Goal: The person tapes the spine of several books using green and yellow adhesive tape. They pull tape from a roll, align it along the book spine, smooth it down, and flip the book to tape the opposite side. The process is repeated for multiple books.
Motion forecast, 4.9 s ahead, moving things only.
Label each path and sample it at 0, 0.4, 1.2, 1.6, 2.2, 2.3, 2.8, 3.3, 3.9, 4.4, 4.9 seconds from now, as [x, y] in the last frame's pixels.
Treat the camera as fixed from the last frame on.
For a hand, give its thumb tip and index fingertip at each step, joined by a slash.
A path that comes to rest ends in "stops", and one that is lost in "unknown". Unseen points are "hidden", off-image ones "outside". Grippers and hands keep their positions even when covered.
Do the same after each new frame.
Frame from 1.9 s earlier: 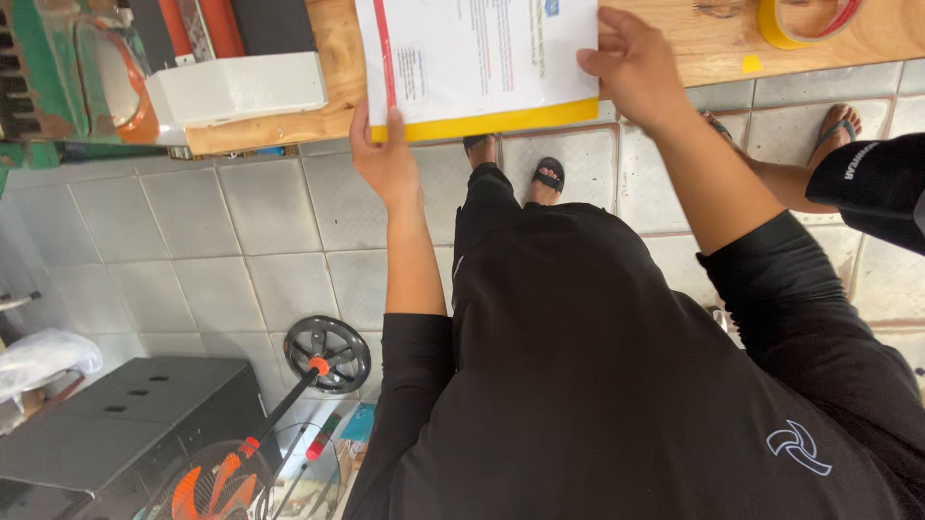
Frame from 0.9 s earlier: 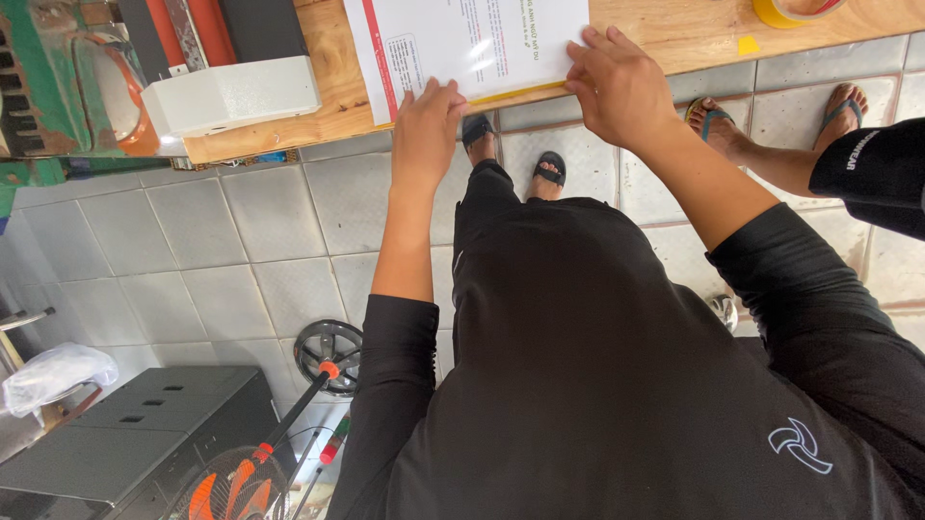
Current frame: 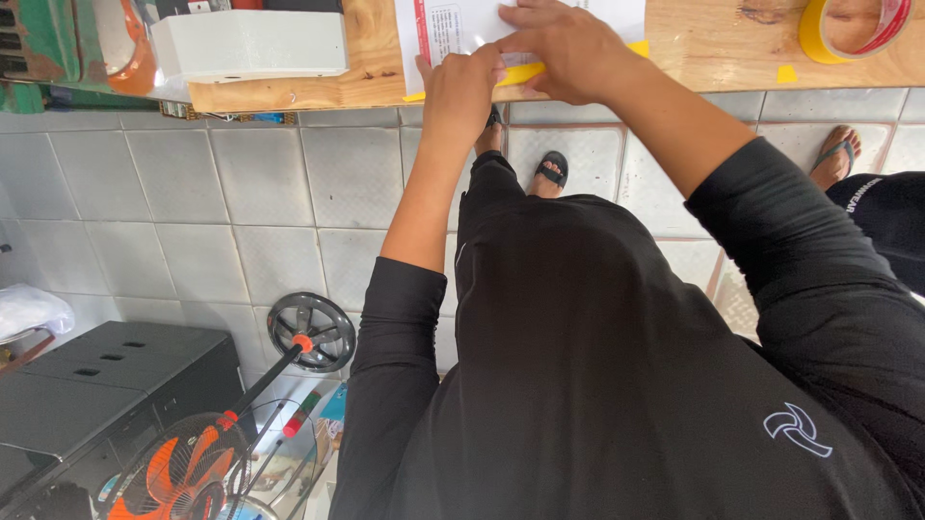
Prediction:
book with yellow-taped spine: [517, 20] [521, 15] [525, 15] [524, 17] outside outside outside outside [524, 1] stops
left hand: [500, 66]/[499, 61] [504, 66]/[498, 72] [462, 104]/[457, 78] [428, 76]/[421, 75] [524, 88]/[528, 21] [517, 92]/[527, 20] [416, 56]/[455, 29] [464, 83]/[483, 28] [509, 83]/[504, 80] [517, 72]/[510, 62] [517, 68]/outside
right hand: [529, 89]/[494, 45] [591, 84]/[543, 49] [530, 92]/[530, 83] [533, 68]/[531, 61] [522, 75]/[533, 57] [523, 73]/[532, 51] [526, 67]/[527, 44] [539, 73]/[536, 22] [626, 83]/[629, 75] [633, 66]/[633, 66] [503, 139]/[530, 56]

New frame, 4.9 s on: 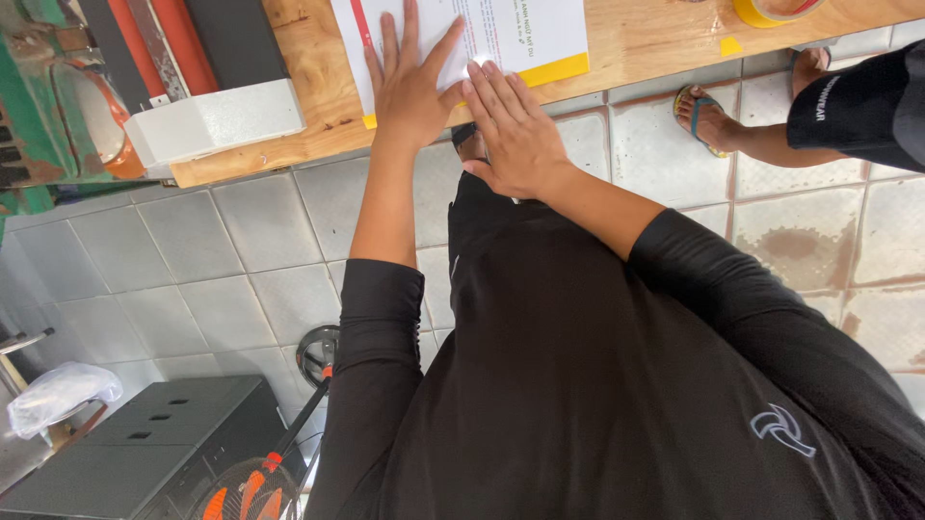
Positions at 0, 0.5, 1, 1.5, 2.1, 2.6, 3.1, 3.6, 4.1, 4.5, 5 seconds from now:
book with yellow-taped spine: [462, 32] [466, 25] [489, 33] [491, 37] [476, 24] [469, 25] [466, 60] outside outside outside outside
green tape roll: hidden hidden hidden hidden hidden hidden hidden outside [673, 14] [557, 43] [618, 49]
yellow-green Tiếng Anh 2 book: hidden hidden hidden hidden hidden hidden hidden hidden outside outside [444, 6]
left hand: [470, 88]/[459, 21] [476, 84]/[461, 18] [407, 118]/[403, 113] [412, 117]/[401, 116] [484, 107]/[487, 50] [401, 167]/[364, 80] [442, 135]/[463, 114] outside outside outside [482, 80]/[475, 52]
right hand: [467, 161]/[477, 77] [550, 105]/[569, 35] [462, 102]/[459, 88] [456, 99]/[456, 90] [566, 104]/[552, 22] [572, 110]/[547, 23] [642, 117]/[637, 83] outside [644, 70]/[662, 51] [551, 93]/[559, 70] [586, 101]/[612, 78]

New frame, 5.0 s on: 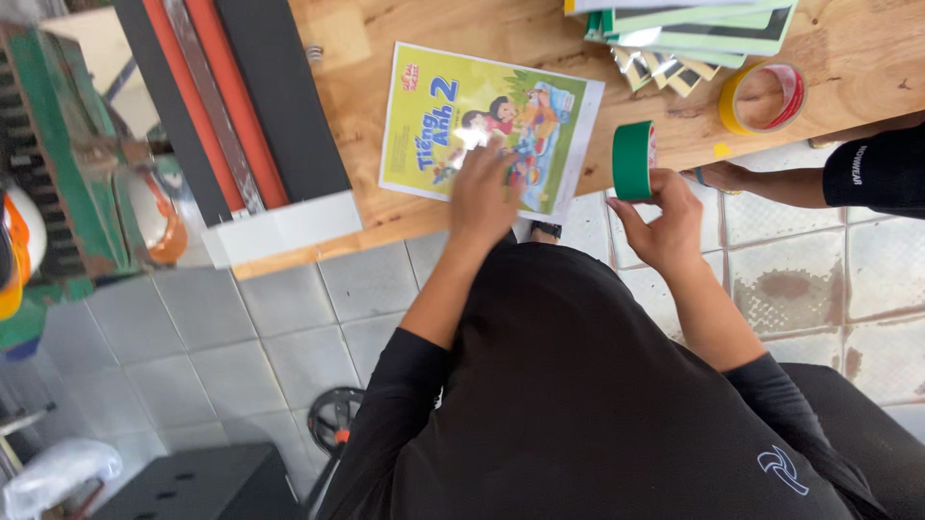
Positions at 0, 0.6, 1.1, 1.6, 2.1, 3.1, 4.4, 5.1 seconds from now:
green tape roll: [634, 160] [548, 152] [594, 165] [598, 165] [600, 168] [605, 160] [580, 256] [571, 249]
yellow-green Tiếng Anh 2 book: [488, 133] [478, 162] [489, 145] [490, 146] [491, 146] [490, 144] [493, 156] [493, 156]
left hand: [514, 180]/[508, 159] [443, 242]/[437, 222] [447, 228]/[438, 212] [424, 233]/[419, 221] [425, 231]/[422, 219] [424, 231]/[421, 219] [559, 277]/[545, 247] [543, 256]/[538, 242]
right hand: [609, 200]/[631, 183] [566, 187]/[560, 182] [604, 197]/[592, 180] [604, 198]/[597, 187] [601, 198]/[599, 188] [607, 188]/[604, 182] [581, 284]/[579, 280] [567, 284]/[567, 273]

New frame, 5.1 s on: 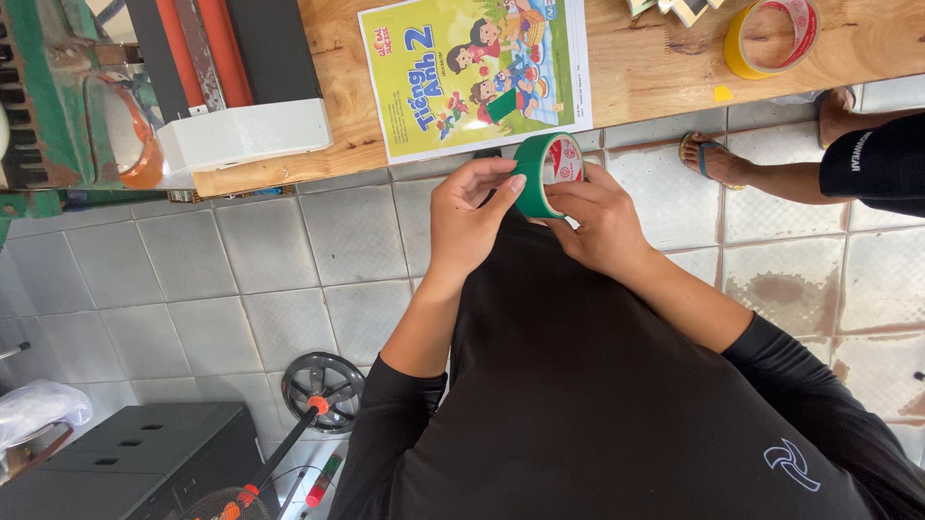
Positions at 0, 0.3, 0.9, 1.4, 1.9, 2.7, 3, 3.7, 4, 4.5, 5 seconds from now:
green tape roll: [548, 176] [534, 188] [553, 191] [563, 211] [596, 177] [651, 270] [652, 264] [708, 181] [706, 232] [716, 152] [745, 136]
left hand: [516, 180]/[514, 167] [494, 182]/[496, 178] [481, 178]/[470, 162] [473, 170]/[473, 163] [414, 147]/[411, 139] [280, 183]/[288, 185] [267, 187]/[279, 186] [323, 200]/[321, 198] [317, 210]/[321, 209] [348, 202]/[348, 201] [385, 181]/[374, 172]
right hand: [540, 218]/[540, 203] [540, 233]/[536, 211] [546, 216]/[562, 199] [577, 249]/[575, 220] [583, 204]/[601, 202] [625, 262]/[605, 259] [650, 281]/[642, 275] [721, 234]/[722, 203] [736, 277]/[713, 241] [729, 164]/[722, 145] [753, 144]/[743, 143]

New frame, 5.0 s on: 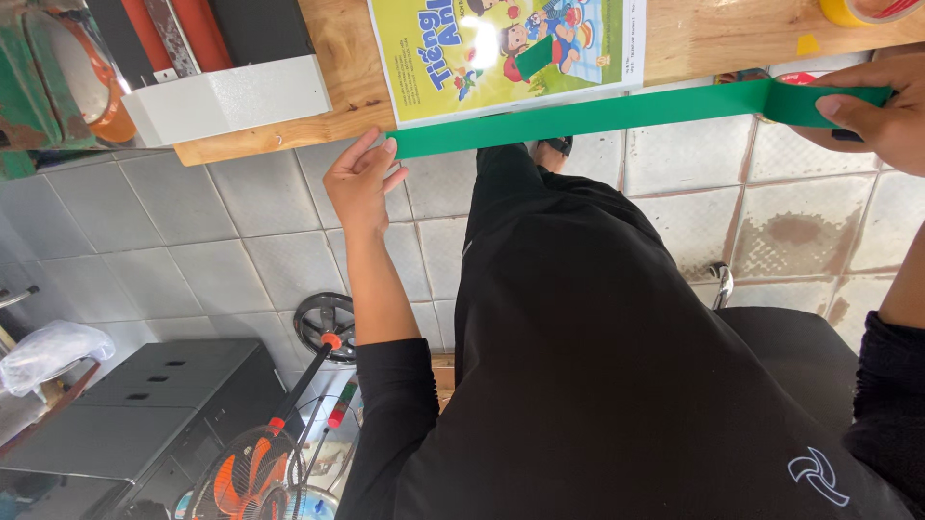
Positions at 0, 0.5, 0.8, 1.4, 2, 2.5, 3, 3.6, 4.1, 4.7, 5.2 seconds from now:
green tape roll: [824, 103] [835, 85] [832, 79] [829, 76] [827, 76] [829, 75] [858, 79] [856, 84] [832, 81] [822, 78] [818, 77]
left hand: [392, 145]/[377, 131] [405, 138]/[397, 129] stops
right hand: [824, 104]/[810, 100] [833, 85]/[828, 86] [826, 82]/[818, 84] [826, 81]/[821, 70] [824, 82]/[823, 72] [824, 81]/[824, 68] [845, 87]/[840, 76] [848, 88]/[845, 77] [825, 93]/[823, 76] [816, 89]/[820, 72] [810, 85]/[811, 71]

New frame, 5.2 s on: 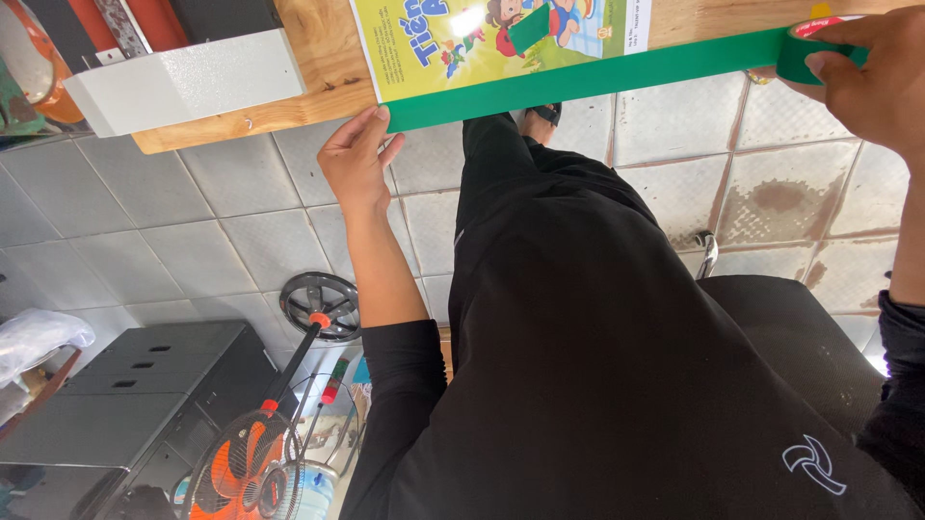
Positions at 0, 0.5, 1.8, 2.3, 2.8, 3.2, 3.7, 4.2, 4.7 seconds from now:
green tape roll: [830, 51] [825, 50] hidden hidden [724, 107] [702, 123] [698, 113] [691, 109] [693, 104]
yellow-green Tiếng Anh 2 book: [502, 20] [502, 20] [502, 20] outside outside stops
left hand: [382, 111]/[379, 108] [382, 111]/[379, 109] [366, 175]/[324, 101] [617, 34]/outside [562, 52]/outside [562, 53]/outside [556, 54]/outside [554, 53]/outside [547, 47]/outside
right hand: [817, 57]/[818, 41] [813, 59]/[817, 39] [721, 76]/[788, 33] [738, 62]/[779, 50] [738, 109]/[739, 104] [695, 131]/[699, 134] [690, 113]/[691, 125] [682, 107]/[683, 117] [685, 107]/[686, 120]

